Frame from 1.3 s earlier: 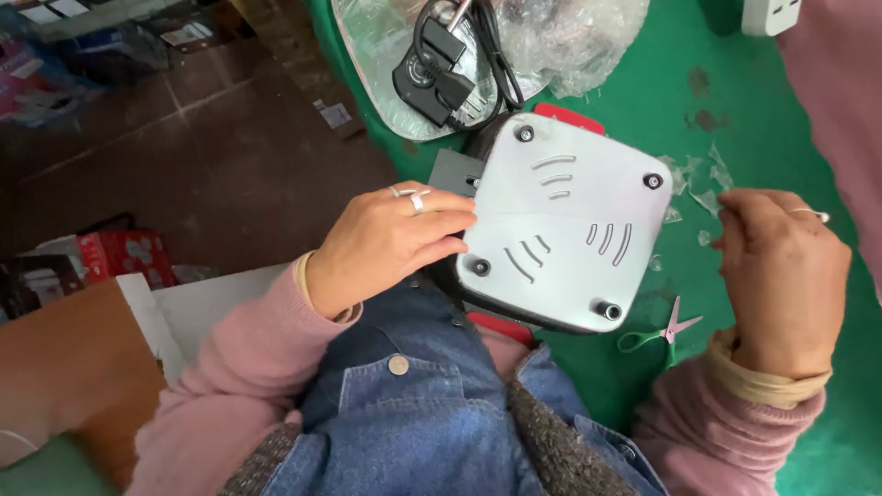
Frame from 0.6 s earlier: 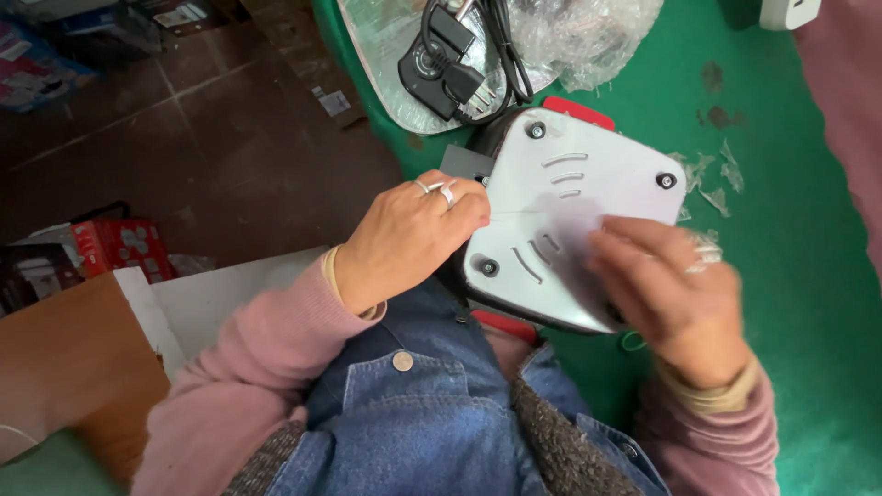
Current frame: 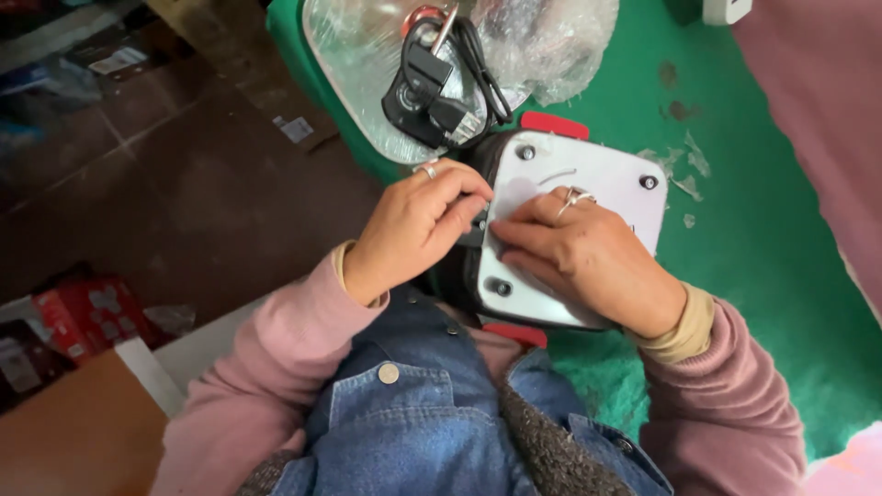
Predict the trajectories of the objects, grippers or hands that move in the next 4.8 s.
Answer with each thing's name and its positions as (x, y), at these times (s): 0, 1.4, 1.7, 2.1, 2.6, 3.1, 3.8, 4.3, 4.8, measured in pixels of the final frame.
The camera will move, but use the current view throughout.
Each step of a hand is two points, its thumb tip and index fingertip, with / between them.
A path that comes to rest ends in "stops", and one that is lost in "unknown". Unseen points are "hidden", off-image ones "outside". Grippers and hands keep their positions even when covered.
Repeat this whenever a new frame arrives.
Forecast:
small clear plastic film scrap: hidden hidden hidden hidden hidden (391, 188) (365, 141) (339, 146) (378, 141)
left hand: (482, 201)/(481, 197) (486, 217)/(491, 202) (487, 218)/(491, 203) (493, 222)/(496, 207) (498, 275)/(514, 259) (384, 223)/(370, 195) (372, 185)/(361, 140) (367, 166)/(334, 179) (378, 174)/(370, 147)
right hand: (510, 262)/(496, 234) (528, 271)/(515, 242) (565, 223)/(556, 215) (536, 254)/(539, 229) (522, 279)/(554, 255) (528, 265)/(522, 234) (527, 251)/(527, 236) (560, 204)/(550, 186) (546, 264)/(536, 235)

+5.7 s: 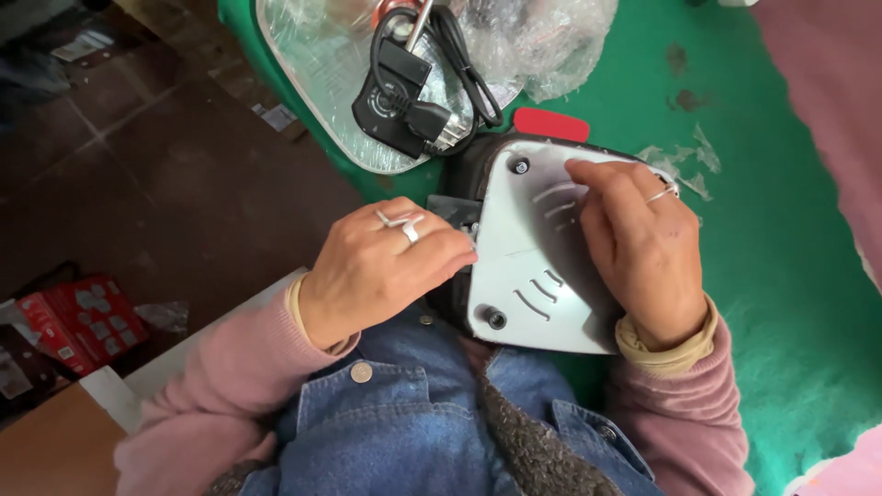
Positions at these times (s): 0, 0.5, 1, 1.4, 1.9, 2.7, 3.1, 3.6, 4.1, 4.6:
left hand: (469, 257)/(458, 247) (516, 262)/(545, 233) (527, 210)/(533, 162) (523, 178)/(525, 175) (536, 179)/(543, 164) (538, 180)/(543, 169) (541, 179)/(540, 174) (538, 184)/(538, 176) (536, 184)/(538, 171) (540, 216)/(554, 174)
right hand: (591, 195)/(581, 173) (562, 248)/(556, 214) (575, 193)/(569, 145) (569, 187)/(566, 132) (564, 184)/(556, 155) (565, 187)/(560, 163) (562, 187)/(561, 170) (562, 192)/(555, 178) (567, 199)/(566, 184) (559, 212)/(569, 200)

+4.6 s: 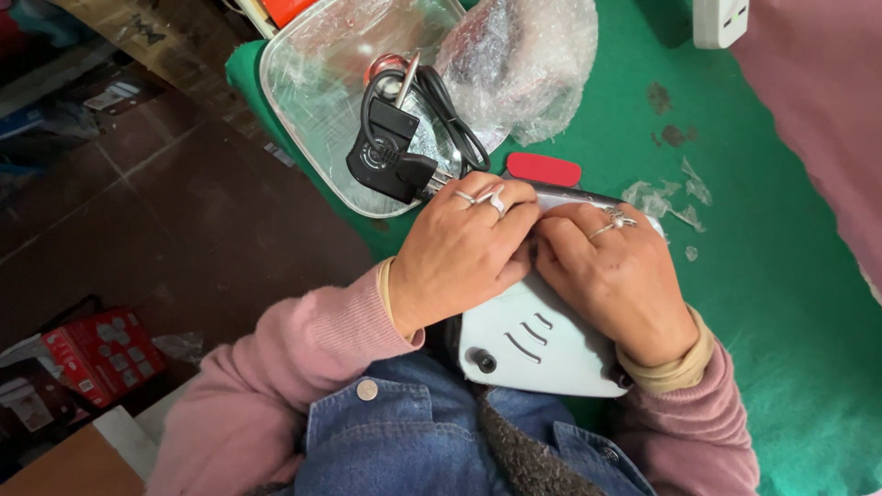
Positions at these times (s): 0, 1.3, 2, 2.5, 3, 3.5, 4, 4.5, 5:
clear plastic film strip: hidden hidden (545, 218) (537, 230) (540, 231) (540, 237) (542, 227) (545, 239) (533, 225)
left hand: (522, 251)/(532, 211) (522, 229)/(522, 221) (522, 231)/(526, 224) (521, 245)/(522, 219) (525, 247)/(523, 221) (521, 250)/(518, 229) (514, 227)/(529, 211) (495, 230)/(518, 176) (485, 219)/(510, 157)
right hand: (542, 246)/(550, 234) (558, 226)/(547, 210) (569, 225)/(553, 218) (549, 234)/(550, 223) (558, 234)/(557, 225) (606, 242)/(609, 231) (573, 214)/(590, 205) (522, 278)/(544, 211) (514, 237)/(558, 230)

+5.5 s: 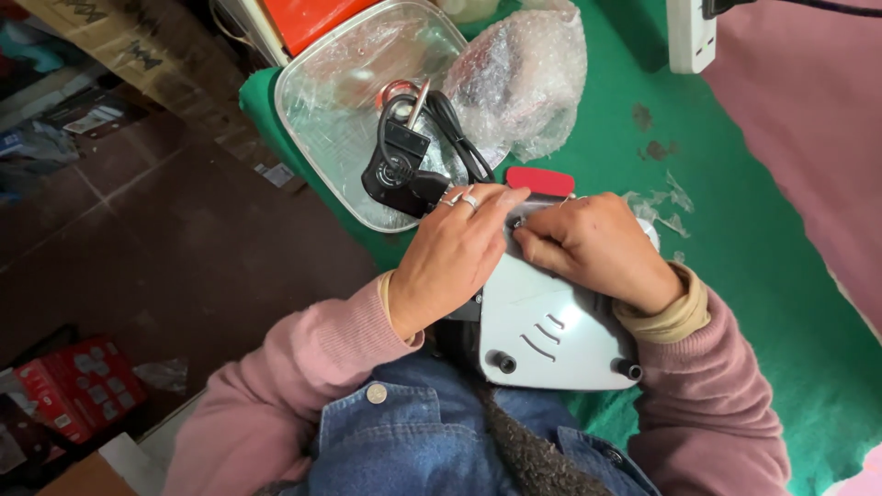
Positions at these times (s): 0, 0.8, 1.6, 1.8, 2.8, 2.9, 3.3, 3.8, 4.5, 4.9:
clear plastic film strip: (521, 223) (586, 288) (594, 147) stops
left hand: (499, 232)/(522, 189) (510, 227)/(525, 198) (506, 214)/(508, 209) (511, 213)/(508, 203) (508, 210)/(509, 198) (508, 208)/(509, 194) (507, 205)/(506, 193) (509, 207)/(505, 197) (506, 223)/(502, 212) (500, 232)/(493, 219)
right hand: (521, 247)/(532, 244) (564, 302)/(575, 304) (585, 202)/(595, 178) (540, 247)/(547, 211) (524, 223)/(530, 212) (524, 220)/(528, 209) (518, 212)/(529, 210) (520, 217)/(528, 214) stops

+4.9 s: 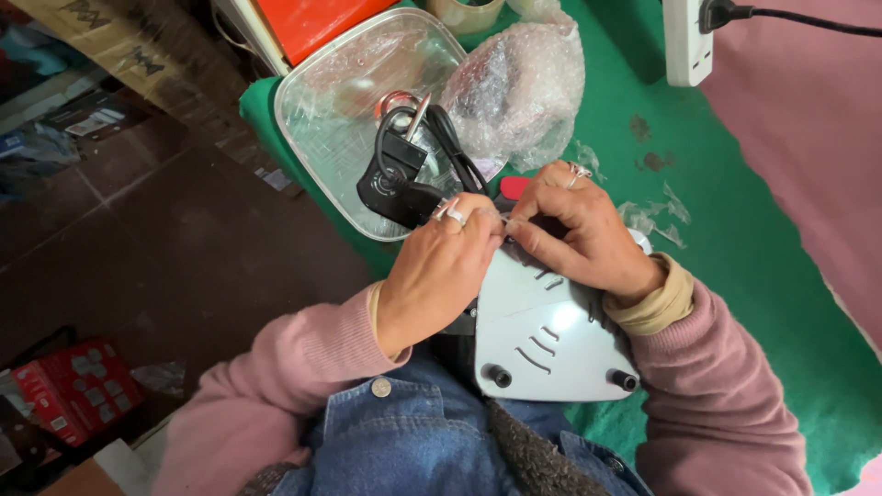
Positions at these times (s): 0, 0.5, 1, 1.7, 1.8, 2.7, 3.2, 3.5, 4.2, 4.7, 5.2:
left hand: (499, 242)/(491, 229) (483, 253)/(480, 245) (468, 243)/(466, 216) (477, 261)/(472, 244) (483, 270)/(476, 248) (497, 250)/(471, 253) (498, 251)/(482, 252) (487, 235)/(468, 236) (473, 256)/(464, 251) (476, 254)/(465, 252) (491, 271)/(479, 251)
right hand: (518, 229)/(522, 227) (527, 233)/(520, 216) (506, 261)/(487, 240) (505, 271)/(499, 260) (513, 271)/(510, 260) (534, 238)/(530, 224) (533, 238)/(529, 224) (527, 248)/(520, 223) (498, 258)/(491, 244) (503, 256)/(502, 243) (510, 266)/(511, 253)

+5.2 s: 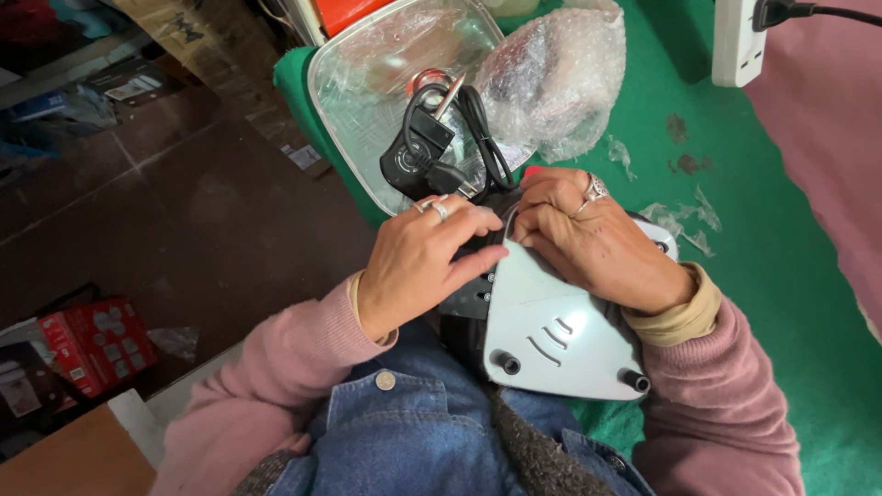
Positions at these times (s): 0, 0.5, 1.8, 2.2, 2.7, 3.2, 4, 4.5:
left hand: (505, 252)/(494, 231) (516, 245)/(500, 242) (513, 251)/(499, 254) (516, 256)/(499, 256) (512, 257)/(500, 250) (513, 258)/(509, 240) (509, 251)/(506, 245) (510, 250)/(505, 246)
right hand: (524, 249)/(526, 236) (521, 244)/(525, 233) (526, 248)/(521, 230) (521, 261)/(517, 233) (539, 266)/(565, 211) (525, 239)/(549, 225) (547, 267)/(565, 257) (538, 239)/(528, 212)

